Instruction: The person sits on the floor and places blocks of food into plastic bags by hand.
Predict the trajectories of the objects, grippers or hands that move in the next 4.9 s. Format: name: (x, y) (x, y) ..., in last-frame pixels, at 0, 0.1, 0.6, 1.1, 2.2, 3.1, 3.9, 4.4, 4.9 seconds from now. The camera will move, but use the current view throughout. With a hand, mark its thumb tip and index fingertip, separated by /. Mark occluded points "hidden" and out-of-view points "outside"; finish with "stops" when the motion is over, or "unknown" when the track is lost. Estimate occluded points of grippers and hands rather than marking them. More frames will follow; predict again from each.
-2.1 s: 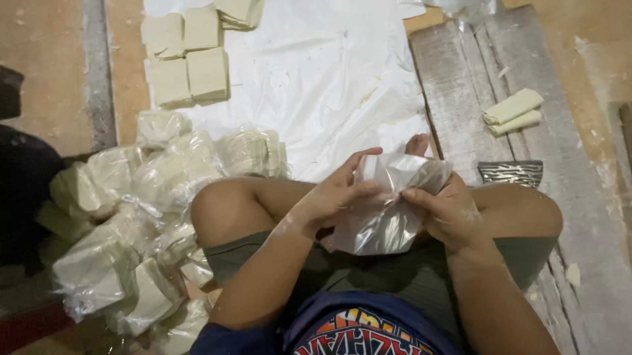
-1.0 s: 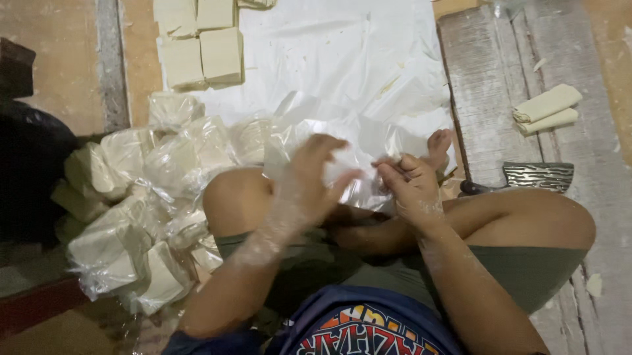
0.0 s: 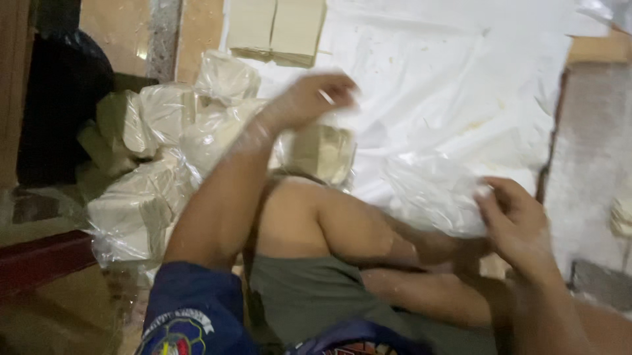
clear plastic bag: (434, 192) (446, 194) (466, 181) (439, 196) (449, 187) (445, 196) (454, 211) (449, 197) (450, 191)
stack of pale square dough sheets: (251, 26) (251, 26) (253, 30) (244, 13) (448, 183) (448, 188) (448, 224) (447, 209) (446, 197)
left hand: (352, 103)/(353, 89) (298, 47)/(290, 35) (260, 18)/(225, 11) (253, 19)/outside (444, 165)/(429, 133) (413, 183)/(430, 179) (460, 206)/(467, 187) (449, 189)/(444, 188) (446, 185)/(439, 179)
right hand: (482, 193)/(482, 184) (499, 192)/(497, 185) (503, 189)/(492, 198) (479, 190)/(492, 202) (470, 226)/(468, 240) (476, 205)/(469, 220) (465, 200)/(482, 157) (453, 191)/(463, 179) (484, 178)/(484, 174)

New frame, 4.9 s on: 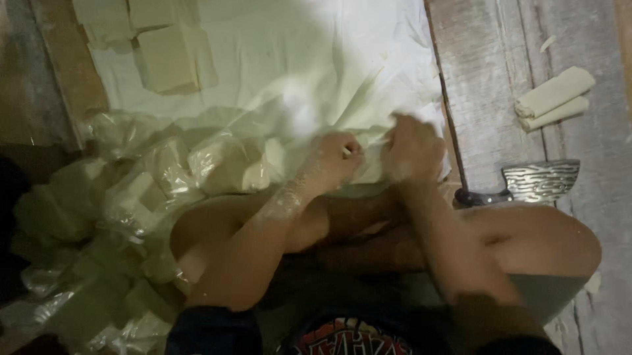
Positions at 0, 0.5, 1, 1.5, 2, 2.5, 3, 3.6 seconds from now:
clear plastic bag: (368, 158) (353, 162) (358, 153) (359, 157) (366, 158) (359, 158) (370, 154) (370, 161)
stack of pale square dough sheets: (368, 165) (353, 169) (359, 160) (358, 164) (368, 165) (360, 165) (371, 164) (371, 167)
left hand: (360, 155)/(354, 151) (347, 144)/(353, 128) (344, 139)/(340, 131) (338, 128)/(340, 131) (359, 140)/(359, 129) (359, 131)/(355, 138) (365, 165)/(353, 130) (370, 176)/(368, 151)
right hand: (393, 133)/(393, 129) (357, 131)/(363, 129) (388, 125)/(386, 124) (368, 141)/(371, 137) (361, 138)/(355, 113) (366, 135)/(364, 130) (368, 159)/(384, 138) (371, 171)/(374, 146)

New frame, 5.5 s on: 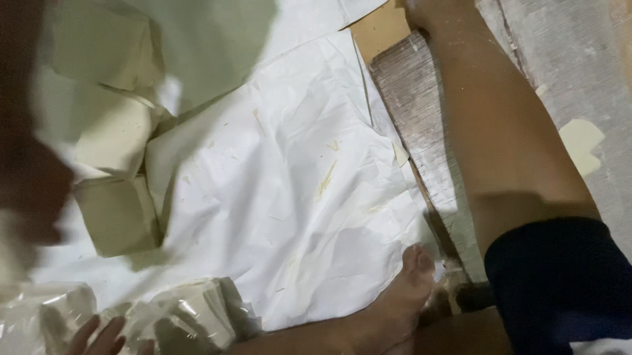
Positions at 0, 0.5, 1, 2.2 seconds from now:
clear plastic bag: hidden (354, 214) (376, 334) outside
left hand: (330, 311)/(321, 279) outside/(158, 337) outside outside

